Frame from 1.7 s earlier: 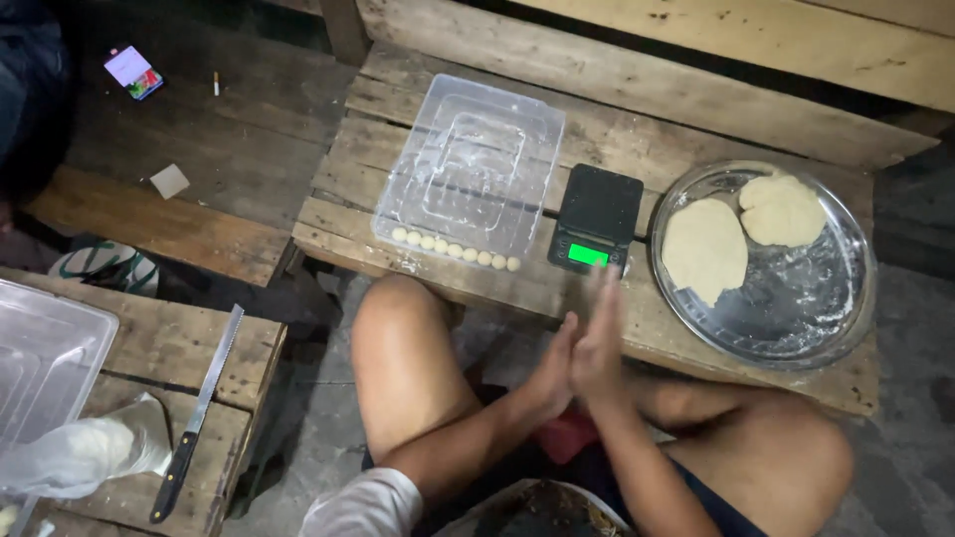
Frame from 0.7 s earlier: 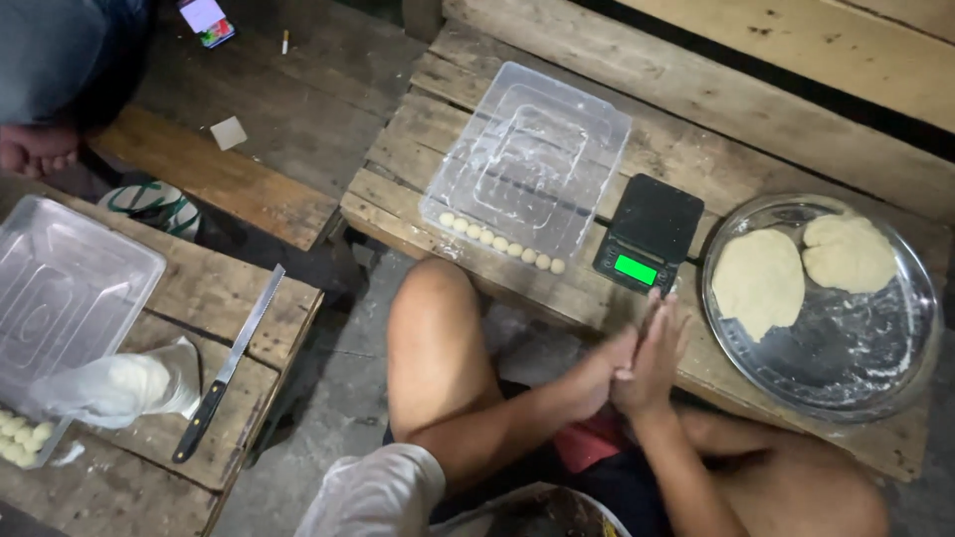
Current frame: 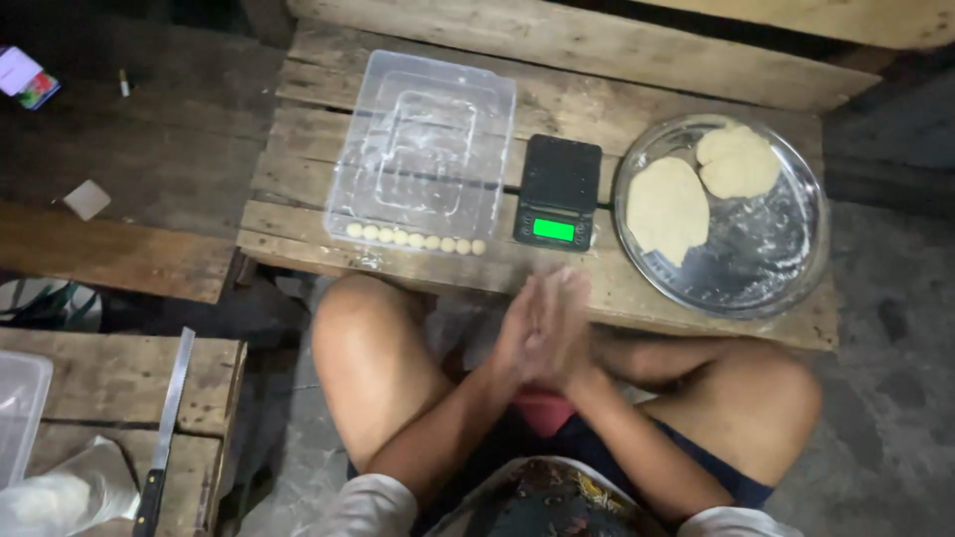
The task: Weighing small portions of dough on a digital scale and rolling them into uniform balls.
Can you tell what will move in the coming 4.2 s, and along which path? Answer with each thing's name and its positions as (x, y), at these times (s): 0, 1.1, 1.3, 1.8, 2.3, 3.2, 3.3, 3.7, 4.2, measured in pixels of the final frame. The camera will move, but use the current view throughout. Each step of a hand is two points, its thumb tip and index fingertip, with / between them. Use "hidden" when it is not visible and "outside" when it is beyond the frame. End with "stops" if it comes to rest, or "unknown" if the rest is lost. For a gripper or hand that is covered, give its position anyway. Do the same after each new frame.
small dough ball: hidden hidden hidden hidden hidden (354, 205) (324, 205) hidden hidden
left hand: (535, 311)/(548, 289) (568, 309)/(591, 308) (548, 372)/(573, 316) (570, 325)/(577, 321) (569, 311)/(580, 310) (377, 214)/(359, 195) (341, 210)/(325, 207) (321, 227)/(324, 216) (331, 233)/(335, 222)
right hand: (541, 321)/(573, 259) (564, 361)/(601, 310) (535, 383)/(560, 329) (575, 349)/(592, 297) (553, 393)/(571, 332) (599, 313)/(629, 278) (596, 313)/(624, 278) (590, 311)/(617, 280) (584, 311)/(605, 283)

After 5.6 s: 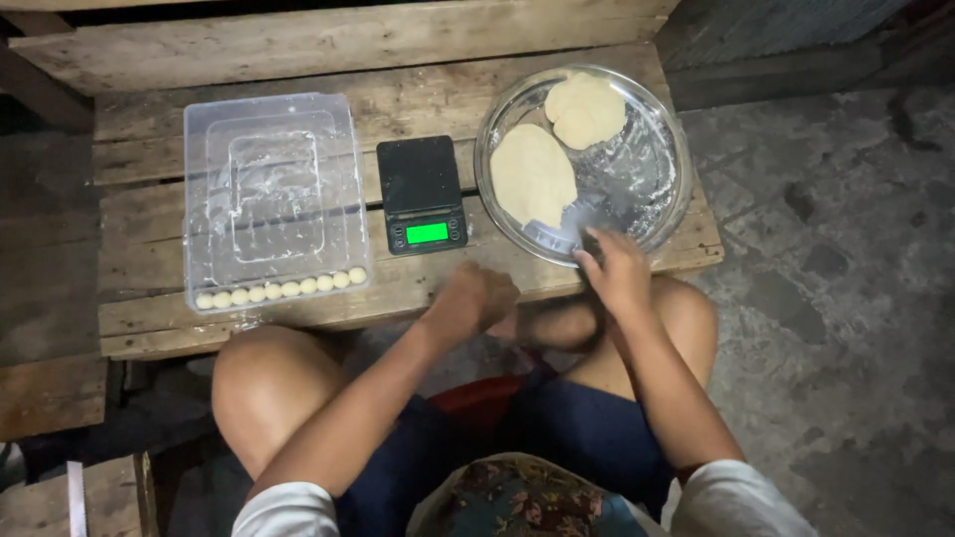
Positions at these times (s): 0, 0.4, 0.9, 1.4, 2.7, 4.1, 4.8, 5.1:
left hand: (502, 300)/(496, 303) (532, 292)/(548, 259) (526, 307)/(548, 260) (525, 313)/(551, 256) (528, 314)/(548, 264) stops
right hand: (578, 256)/(589, 231) (557, 221)/(562, 215) (571, 204)/(565, 184) (541, 170)/(534, 156) (602, 173)/(619, 138) (546, 177)/(559, 152) (584, 200)/(599, 177) (562, 206)/(573, 176)

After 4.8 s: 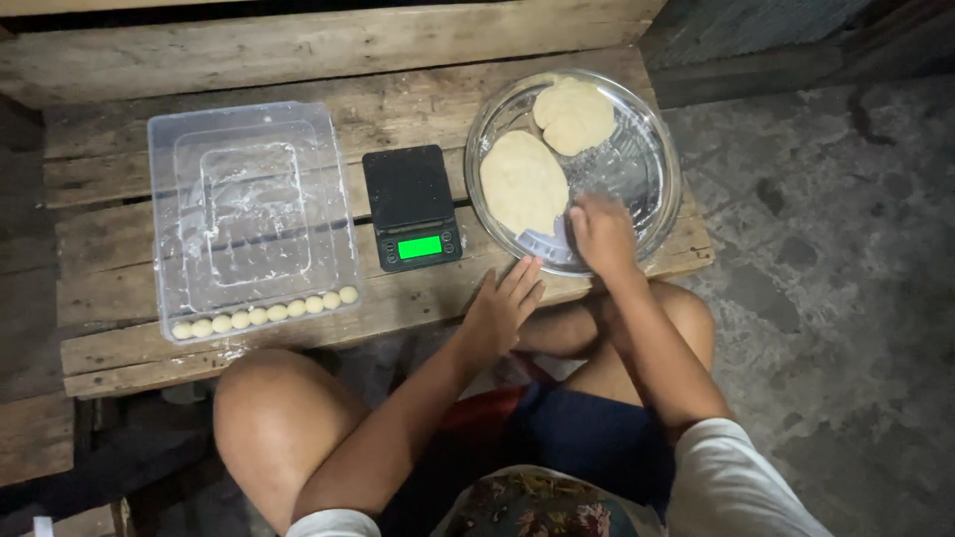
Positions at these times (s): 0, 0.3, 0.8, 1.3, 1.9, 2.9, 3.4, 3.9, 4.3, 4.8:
right hand: (568, 213)/(581, 189) (546, 219)/(555, 188) (497, 156)/(506, 126) (478, 178)/(484, 142) (473, 194)/(476, 153) (512, 137)/(506, 142) (486, 167)/(493, 143) (503, 205)/(491, 175) (538, 234)/(525, 202) (553, 196)/(567, 187)

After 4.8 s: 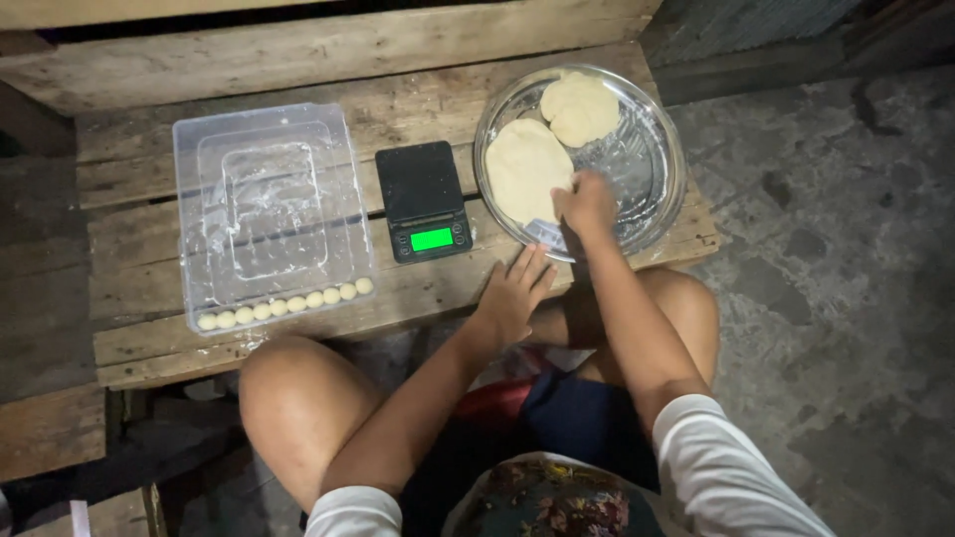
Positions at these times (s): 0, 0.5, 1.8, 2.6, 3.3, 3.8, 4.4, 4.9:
small irregular piece of dough: hidden hidden (584, 185) (619, 193) (559, 190) (403, 182) (416, 190) (422, 186)
left hand: (525, 328)/(552, 266) (525, 328)/(550, 269) (534, 336)/(548, 273) (541, 337)/(549, 271) (534, 345)/(552, 295) (528, 336)/(525, 329) stops
right hand: (559, 192)/(573, 182) (561, 185)/(580, 183) (580, 186)/(586, 187) (629, 189)/(630, 186) (555, 195)/(561, 180) (416, 182)/(404, 172) (424, 188)/(424, 190) (417, 173)/(416, 161)

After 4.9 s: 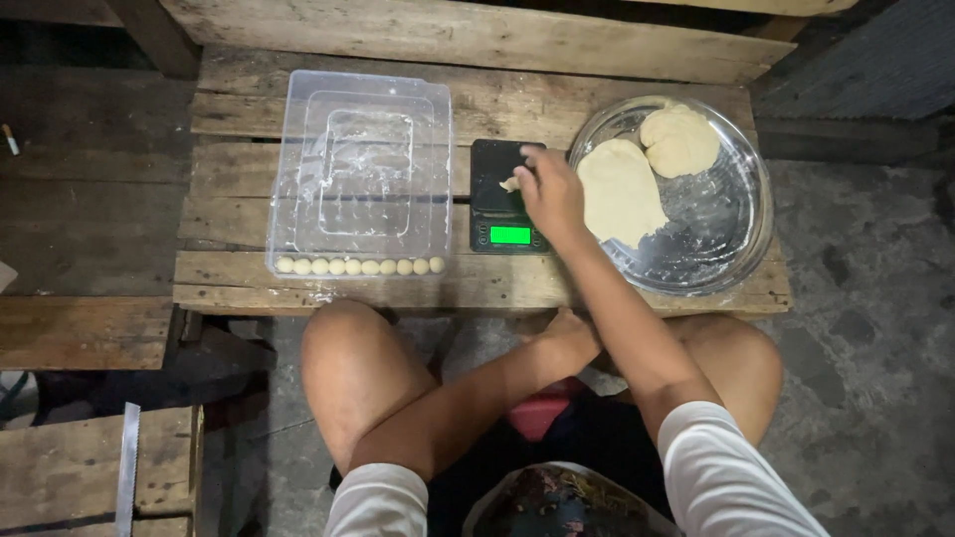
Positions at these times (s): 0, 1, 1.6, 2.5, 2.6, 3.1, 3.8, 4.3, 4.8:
right hand: (520, 168)/(521, 156) (652, 218)/(665, 215) (663, 221)/(664, 222) (650, 174)/(642, 179) (607, 175)/(603, 177) (536, 162)/(536, 170) (582, 172)/(584, 164) (652, 209)/(663, 207) (658, 227)/(656, 229)

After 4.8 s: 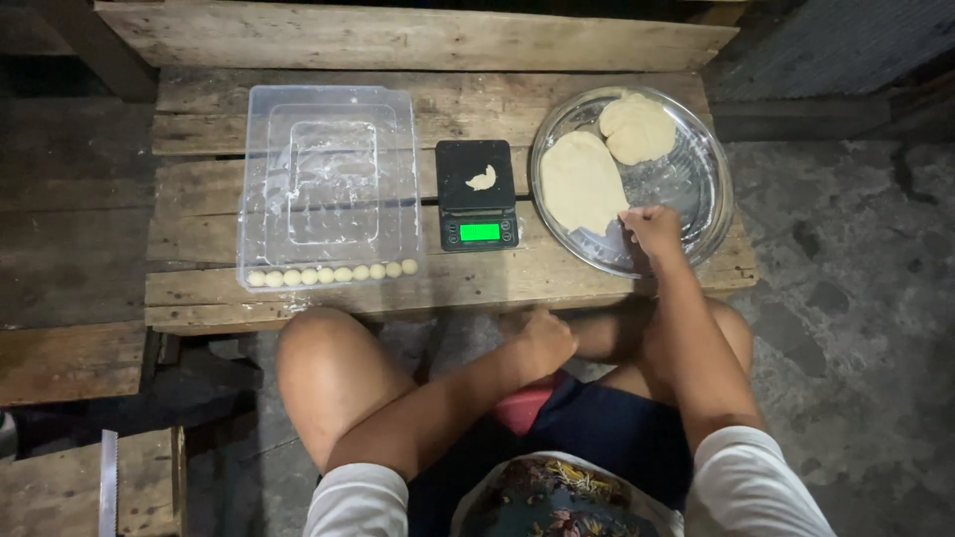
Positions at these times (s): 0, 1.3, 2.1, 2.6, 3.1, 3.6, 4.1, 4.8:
left hand: (555, 340)/(551, 346) (558, 326)/(562, 326) (553, 330)/(562, 324) (557, 330)/(563, 323) (558, 329)/(565, 321) (557, 326)/(563, 322) (553, 350)/(546, 358) (552, 353)/(552, 354)
right hand: (626, 215)/(626, 217) (483, 170)/(502, 180) (486, 154)/(500, 174) (483, 160)/(487, 154) (485, 168)/(483, 156) (601, 163)/(612, 159) (620, 200)/(623, 199) (634, 200)/(644, 195)

